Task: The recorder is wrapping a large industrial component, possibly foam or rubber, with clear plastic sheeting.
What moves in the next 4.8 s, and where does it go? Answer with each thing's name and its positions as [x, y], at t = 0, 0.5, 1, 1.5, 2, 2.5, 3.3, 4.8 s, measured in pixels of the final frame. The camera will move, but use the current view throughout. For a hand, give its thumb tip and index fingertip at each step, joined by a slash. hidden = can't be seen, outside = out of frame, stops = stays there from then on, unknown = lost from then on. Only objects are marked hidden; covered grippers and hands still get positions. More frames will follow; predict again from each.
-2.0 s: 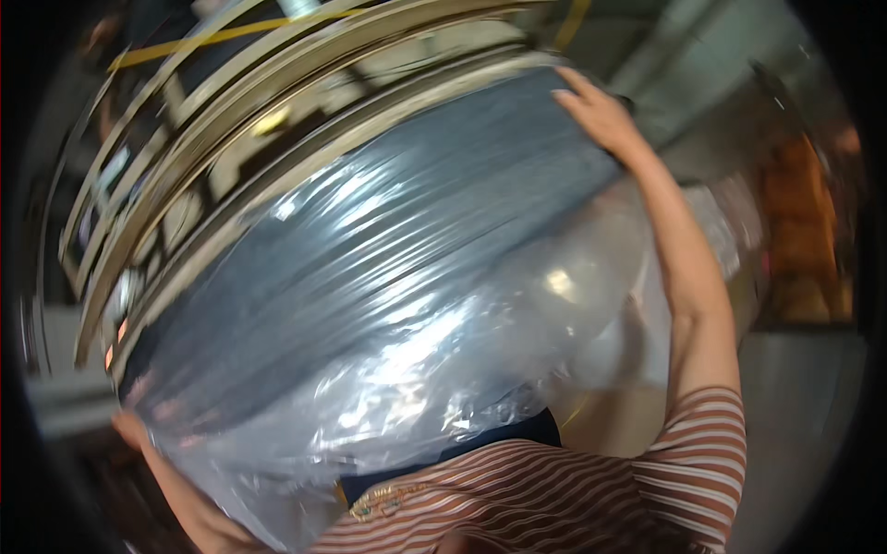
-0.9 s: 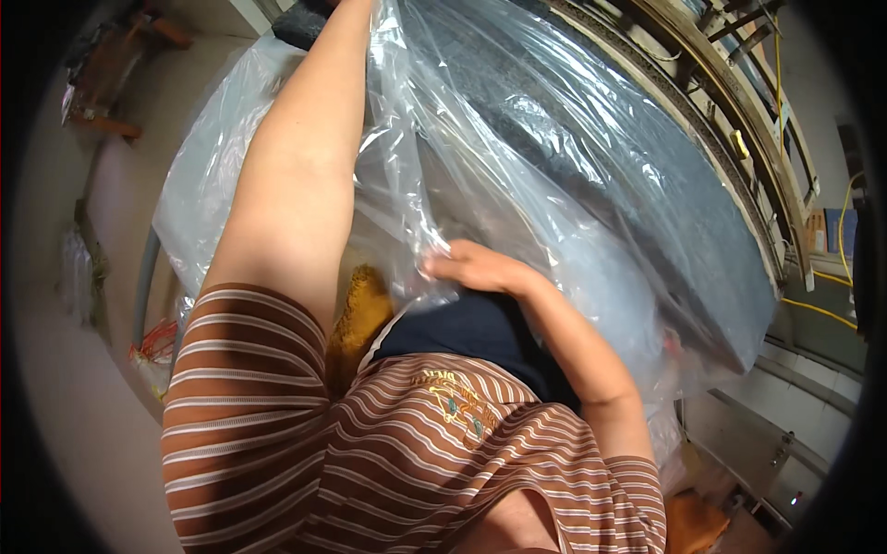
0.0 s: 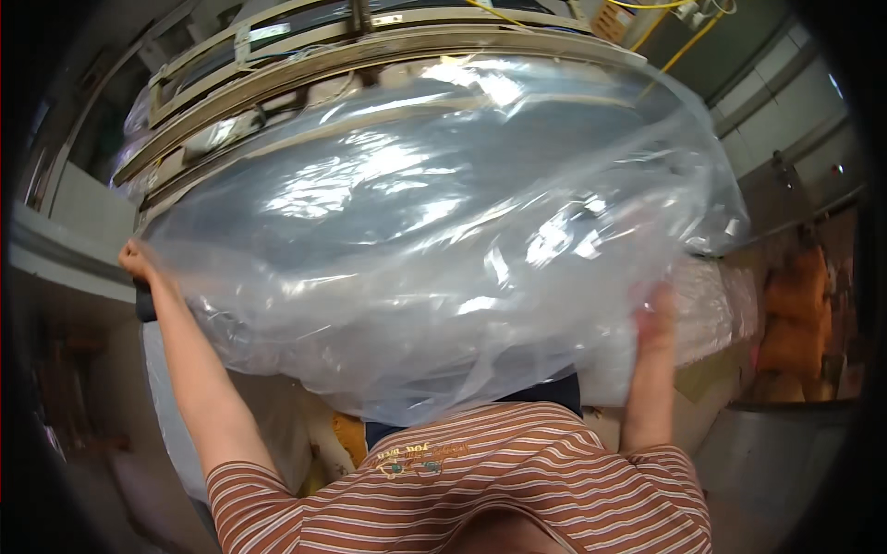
large clear plastic sheet: [450, 242] [548, 273] [468, 254] [460, 281] [457, 257] [459, 283] [385, 248] [478, 274]
left hand: [130, 240]/[130, 241] [169, 201]/[169, 203] [133, 267]/[131, 269] [128, 263]/[125, 267] [109, 284]/[111, 285] [112, 361]/[111, 358] [153, 212]/[153, 215] [114, 312]/[104, 327]
right hand: [661, 272]/[652, 262] [812, 220]/[814, 221] [643, 199]/[656, 169] [611, 231]/[619, 219] [592, 138]/[593, 135] [570, 136]/[575, 117] [604, 95]/[605, 93] [671, 247]/[673, 246]

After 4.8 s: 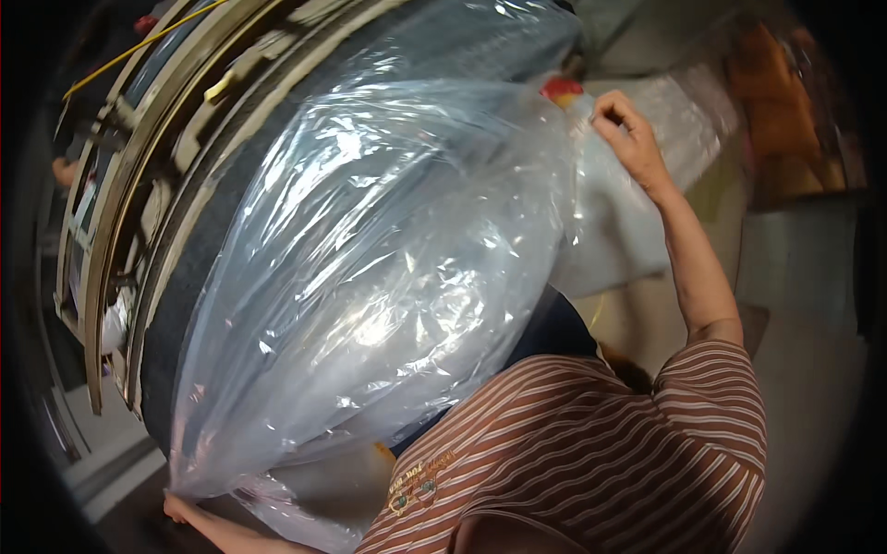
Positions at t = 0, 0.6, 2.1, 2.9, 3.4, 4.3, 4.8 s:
large clear plastic sheet: [388, 270] [429, 245] [440, 184] [388, 261] [385, 284] [365, 288] [350, 268]
left hand: [168, 487]/[172, 503] [220, 263]/[215, 267] [197, 287]/[203, 288] [259, 472]/[256, 478] [305, 471]/[302, 475] [256, 479]/[257, 479] [185, 426]/[189, 430]
right hand: [600, 121]/[602, 117] [536, 199]/[560, 167] [557, 38]/[552, 51] [350, 59]/[374, 49] [311, 87]/[317, 77] [341, 109]/[356, 92] [357, 77]/[363, 87]

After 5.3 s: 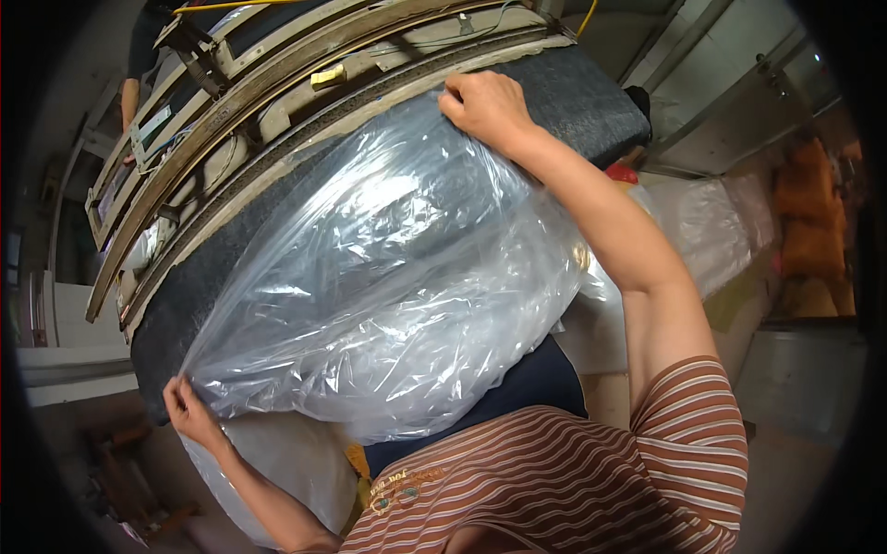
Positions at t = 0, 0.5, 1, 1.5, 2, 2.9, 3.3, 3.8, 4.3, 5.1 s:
large clear plastic sheet: [409, 277] [413, 302] [390, 307] [355, 259] [354, 256] [365, 265] [393, 313] [470, 325] [472, 326] [465, 392]
left hand: [179, 381]/[180, 381] [246, 463]/[244, 470] [220, 440]/[224, 434] [148, 283]/[154, 283] [150, 268]/[153, 283] [140, 335]/[145, 340] [239, 251]/[226, 211] [478, 163]/[463, 162] [463, 157]/[446, 141] [487, 274]/[485, 238]
right hand: [449, 97]/[458, 100] [423, 111]/[445, 106] [394, 101]/[395, 104] [436, 62]/[444, 62] [439, 58]/[462, 51] [455, 106]/[456, 110] [506, 195]/[510, 185] [570, 163]/[555, 151] [590, 180]/[565, 206] [498, 297]/[483, 265]

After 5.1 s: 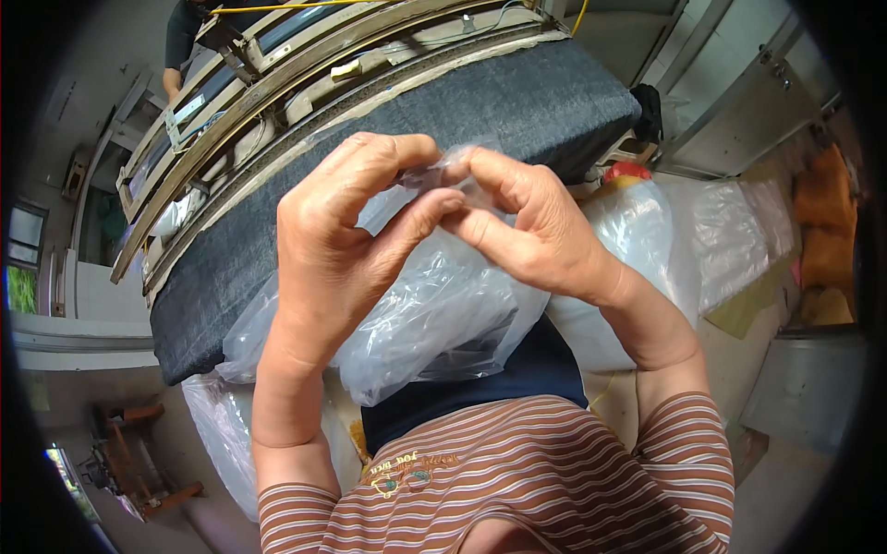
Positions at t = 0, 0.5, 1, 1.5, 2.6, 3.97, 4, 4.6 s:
large clear plastic sheet: [423, 305] [349, 316] [382, 288] [417, 266] [348, 266] [321, 289] stops
left hand: [439, 194]/[432, 162] [134, 450]/[121, 424] [169, 290]/[171, 283] [160, 293]/[165, 285] [150, 316]/[153, 321] [141, 305]/[144, 307] stops
right hand: [454, 221]/[444, 197] [517, 146]/[504, 150] [565, 213]/[568, 104] [733, 103]/[729, 94] [601, 54]/[613, 62] [337, 365]/[327, 324] [333, 343]/[329, 295] [333, 363]/[346, 329]

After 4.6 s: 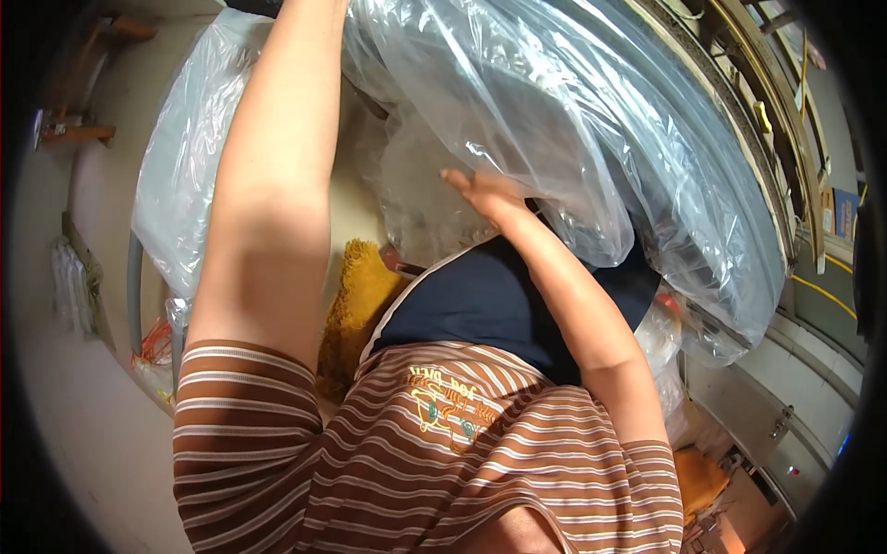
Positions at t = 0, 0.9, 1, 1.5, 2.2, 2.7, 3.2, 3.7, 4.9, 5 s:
large clear plastic sheet: [547, 138] [542, 95] [539, 100] [684, 260] [693, 310] [646, 219] [615, 225] [614, 241] [601, 141] [599, 138]
left hand: outside outside outside outside outside outside outside [133, 17]/[134, 19] outside outside
right hand: [438, 184]/[473, 165] [398, 127]/[412, 120] [433, 213]/[415, 210] [745, 448]/[746, 434] [792, 438]/[803, 442] [766, 303]/[770, 301] [746, 301]/[759, 288] [753, 278]/[758, 278] [790, 252]/[789, 256] [790, 253]/[790, 261]

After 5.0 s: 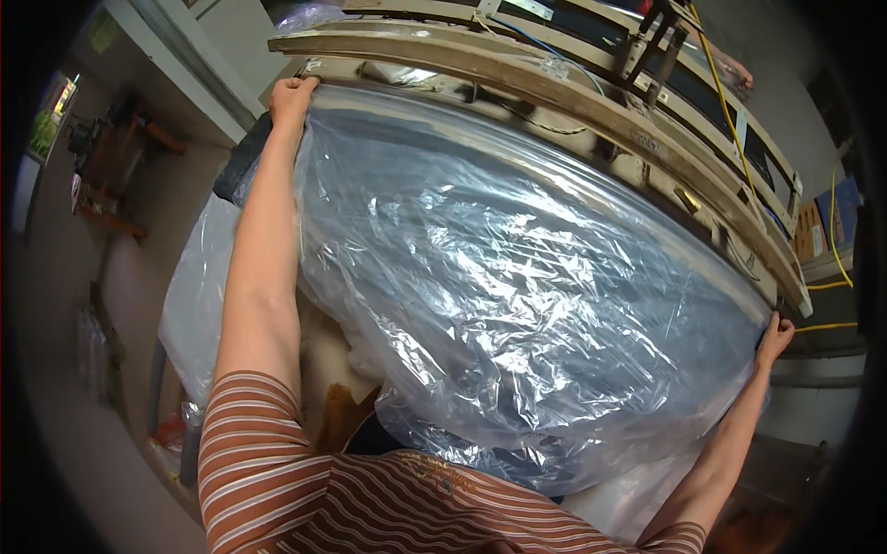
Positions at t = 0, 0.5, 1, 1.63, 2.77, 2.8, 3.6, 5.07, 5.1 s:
large clear plastic sheet: [513, 284] [505, 284] [573, 352] [576, 357] [621, 411] [620, 409] [578, 326] [496, 380] [494, 377]
left hand: [314, 80]/[307, 87] [259, 75]/[264, 79] [191, 113]/[178, 107] [484, 181]/[473, 175] [323, 246]/[321, 242] [318, 255]/[319, 248] [368, 82]/[367, 84] [426, 364]/[434, 364] [441, 375]/[452, 376]
right hand: [777, 313]/[781, 320] [783, 313]/[781, 306] [743, 444]/[737, 443] [683, 460]/[666, 455] [747, 363]/[753, 362] [748, 361]/[754, 361] [753, 292]/[753, 292] [599, 472]/[640, 420] [579, 477]/[621, 420]

